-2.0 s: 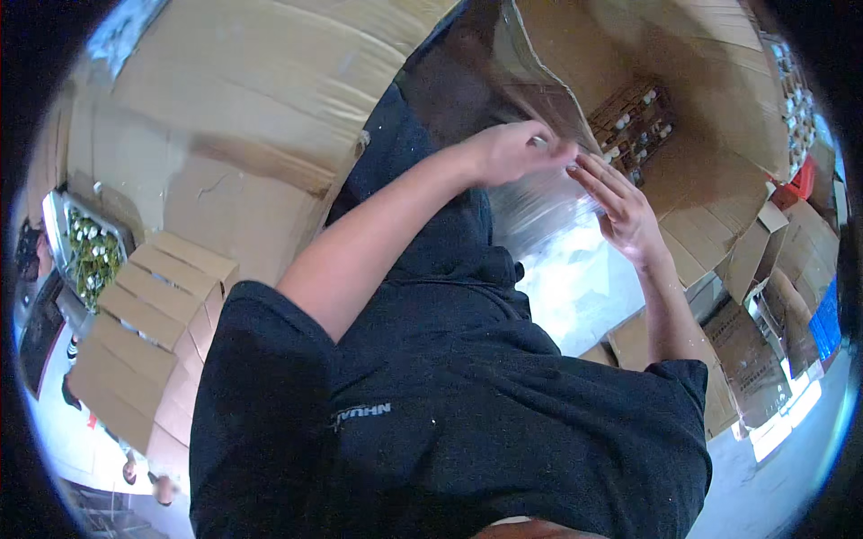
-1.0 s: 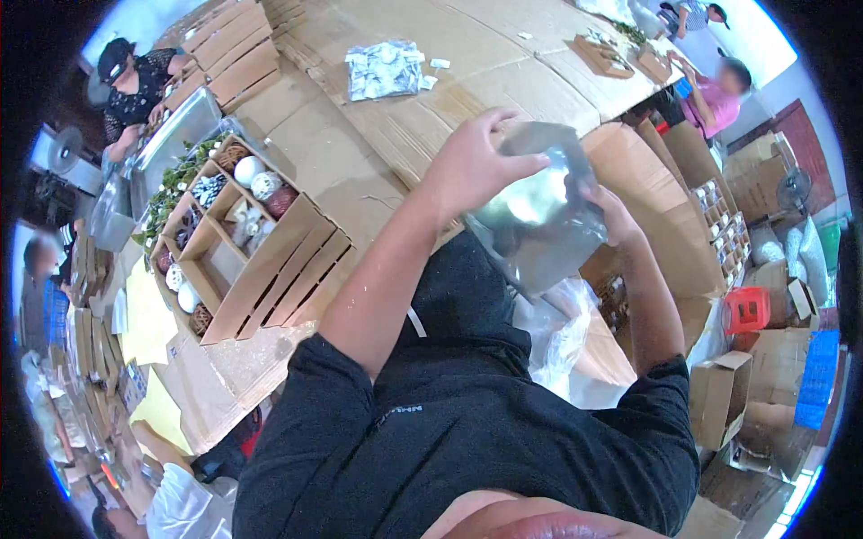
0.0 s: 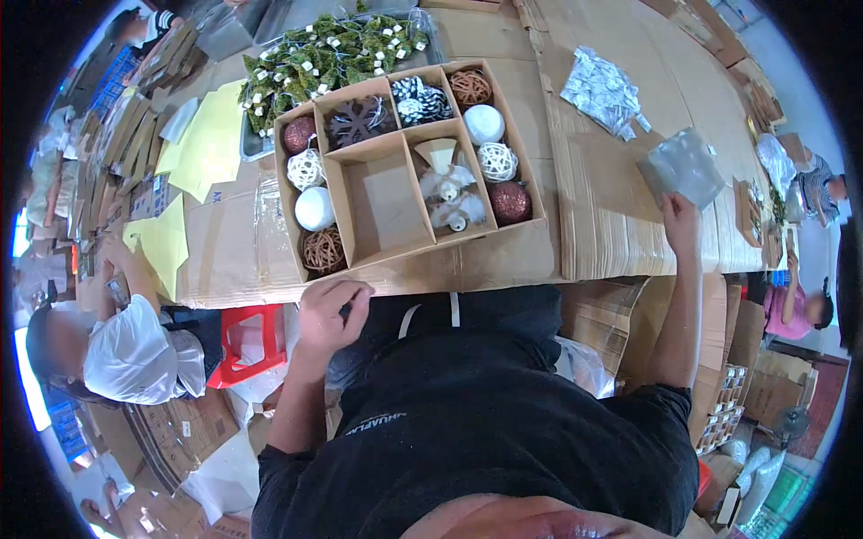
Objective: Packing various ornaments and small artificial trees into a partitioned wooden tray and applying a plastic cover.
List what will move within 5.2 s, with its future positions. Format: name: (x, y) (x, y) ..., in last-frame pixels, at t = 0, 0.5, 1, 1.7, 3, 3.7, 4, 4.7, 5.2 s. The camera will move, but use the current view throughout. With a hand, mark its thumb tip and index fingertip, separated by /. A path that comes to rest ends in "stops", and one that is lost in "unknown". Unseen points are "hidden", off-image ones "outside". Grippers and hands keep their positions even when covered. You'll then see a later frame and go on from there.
pair of small green trees: hidden hidden hidden (418, 13) hidden (375, 12) (359, 45) (412, 105) (369, 159)
left hand: (360, 291)/(365, 286) (331, 233)/(329, 233) (328, 246)/(325, 245) (324, 250)/(322, 247) (328, 242)/(324, 240) (258, 182)/(272, 194) (320, 48)/(279, 34) (234, 115)/(203, 114) (381, 225)/(383, 178)
right hand: (662, 195)/(662, 195) (444, 31)/(448, 32) (422, 34)/(427, 27) outside (381, 107)/(393, 95) outside outside outside/(383, 22) outside/(388, 36)

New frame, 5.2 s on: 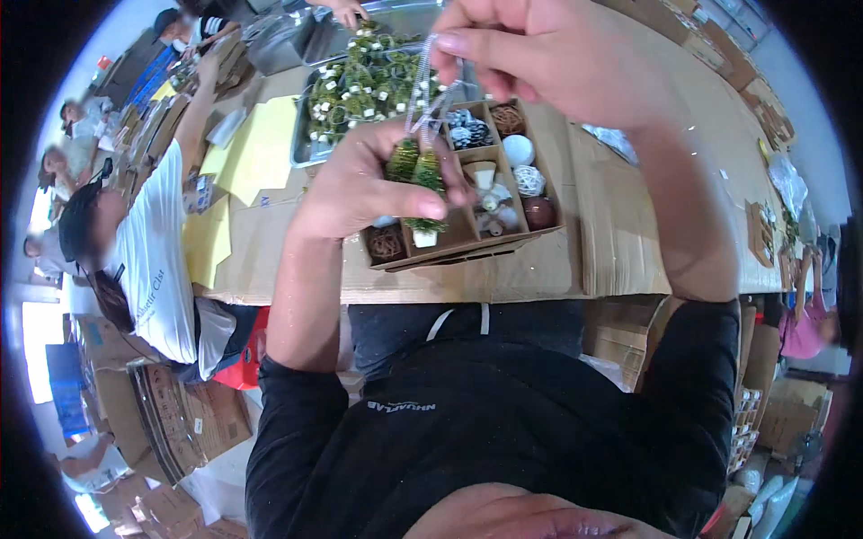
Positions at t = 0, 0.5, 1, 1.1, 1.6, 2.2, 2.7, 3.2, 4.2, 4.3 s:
pair of small green trees: (417, 175) (399, 181) (382, 187) (380, 203) (385, 193) (435, 167) (445, 227) (436, 208) stops
left hand: (445, 212)/(445, 179) (347, 202)/(348, 172) (384, 205)/(382, 147) (379, 228)/(387, 160) (420, 190)/(393, 162) (433, 191)/(402, 113) (459, 269)/(452, 213) (341, 248)/(345, 257) (354, 252)/(351, 267) (354, 252)/(350, 267)
right hand: (452, 44)/(455, 72) (424, 268)/(445, 240) (441, 255)/(437, 229) (448, 251)/(438, 224) (449, 254)/(430, 228) (445, 136)/(445, 138) (447, 185)/(452, 182) (419, 76)/(423, 78) (385, 60)/(394, 58) (385, 57)/(393, 56)

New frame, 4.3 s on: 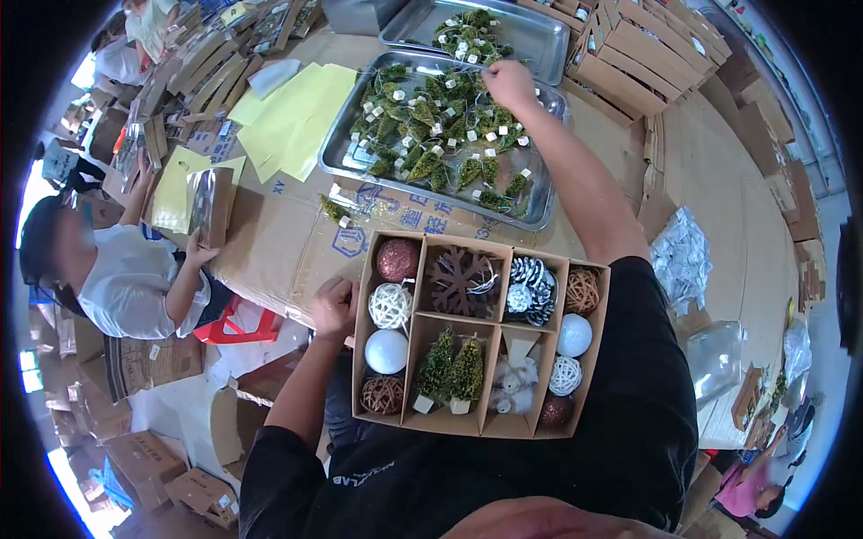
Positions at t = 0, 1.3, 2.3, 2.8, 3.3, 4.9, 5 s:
pair of small green trees: hidden (430, 349) (458, 372) (459, 391) (452, 393) (454, 361) (454, 361)
left hand: (355, 283)/(347, 296) (462, 375)/(525, 336) (415, 346)/(542, 355) (395, 426)/(469, 349) (402, 419)/(473, 353) unknown
right hand: (479, 70)/(488, 72) (482, 445)/(478, 439) (462, 410)/(462, 401) (658, 305)/(662, 289) (686, 363)/(691, 365) (685, 353)/(683, 360) (685, 355)/(685, 361)

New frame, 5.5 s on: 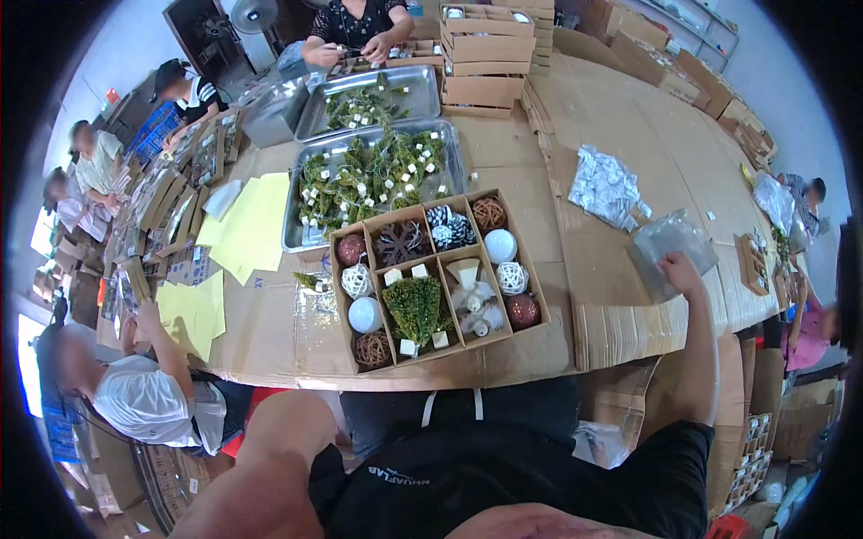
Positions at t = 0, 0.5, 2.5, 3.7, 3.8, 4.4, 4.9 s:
clear plastic cover: hidden hidden (677, 207) (593, 295) (573, 277) (550, 328) (549, 307)
clear plastic cover: hidden hidden hidden hidden hidden (673, 250) (565, 307)
right hand: (660, 261)/(664, 266) (659, 255)/(663, 270) (708, 206)/(707, 204) (574, 398)/(581, 390) (584, 351)/(592, 346) (640, 254)/(654, 229) (548, 359)/(557, 326)

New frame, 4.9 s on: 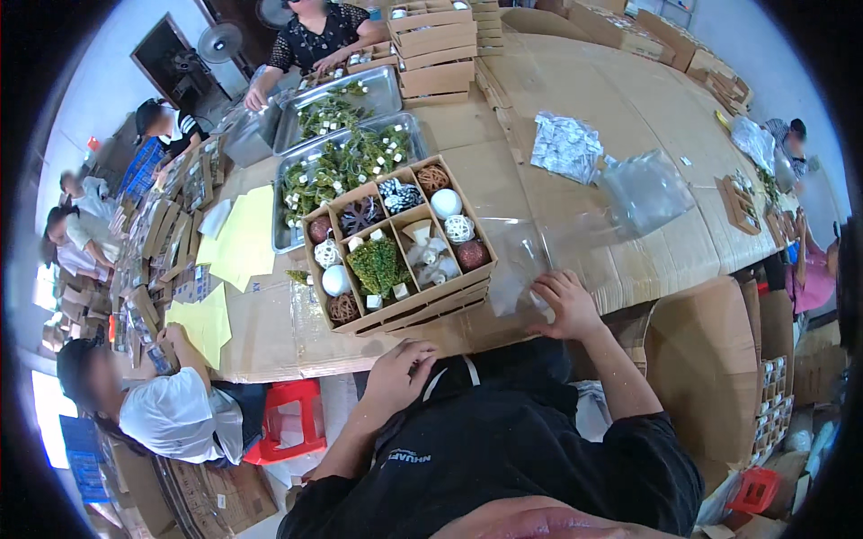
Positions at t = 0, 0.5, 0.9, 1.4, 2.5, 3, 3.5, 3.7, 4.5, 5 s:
clear plastic cover: (518, 263) (518, 225) (537, 125) (513, 114) (373, 237) (222, 254) (203, 264) (209, 271) (281, 255) (264, 260)
small white desiccant packet: hidden hidden hidden hidden hidden hidden (543, 105) (455, 190) (397, 247) (402, 261)
left hand: (429, 360)/(430, 349) (458, 384)/(462, 372) (335, 458)/(394, 422) (223, 268)/(225, 192) (269, 253)/(272, 221) (235, 323)/(259, 293) (244, 316)/(278, 287) (250, 313)/(269, 284) (250, 301)/(261, 271) (235, 315)/(255, 279)
right hand: (534, 319)/(536, 285) (541, 240)/(541, 234) (570, 125)/(558, 131) (605, 124)/(598, 101) (526, 144)/(511, 143) (539, 157)/(547, 151) (544, 111)/(550, 112) (470, 198)/(490, 203) (410, 269)/(421, 267) (416, 265)/(417, 258)

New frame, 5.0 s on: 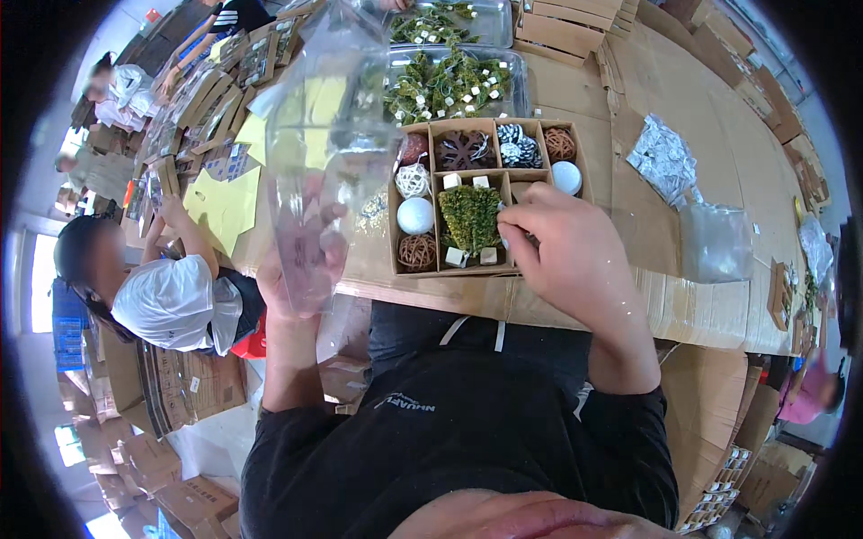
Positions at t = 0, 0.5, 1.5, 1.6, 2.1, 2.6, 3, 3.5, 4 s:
partitioned tray of ornaments: (485, 197) (485, 197) (493, 199) (495, 208) (494, 212) (492, 215) (495, 206) (485, 203) (484, 208)
pair of small green trees: (472, 243) (471, 247) (470, 254) (473, 261) (471, 261) (473, 269) (473, 256) (468, 246) (471, 255)
pair of small green trees: (469, 213) (469, 213) (465, 221) (469, 229) (461, 234) (467, 242) (470, 226) (467, 214) (462, 224)
clear plastic cover: (328, 162) (469, 179) (492, 191) (494, 206) (492, 213) (497, 212) (497, 206) (485, 205) (486, 211)
small white desiccant packet: (503, 222) (506, 223) (501, 229) (505, 238) (500, 241) (504, 249) (506, 236) (503, 223) (501, 231)
left hand: (275, 218)/(307, 179) (305, 180)/(331, 141) (385, 173)/(372, 151) (385, 179)/(381, 160) (381, 234)/(363, 190) (441, 313)/(409, 221) (443, 294)/(407, 230) (419, 269)/(398, 210) (386, 256)/(370, 218)
right hand: (513, 231)/(515, 223) (590, 113)/(543, 133) (585, 142)/(578, 134) (589, 148)/(581, 140) (596, 213)/(593, 171) (560, 298)/(589, 209) (561, 287)/(594, 216) (558, 273)/(594, 205) (556, 259)/(592, 204)

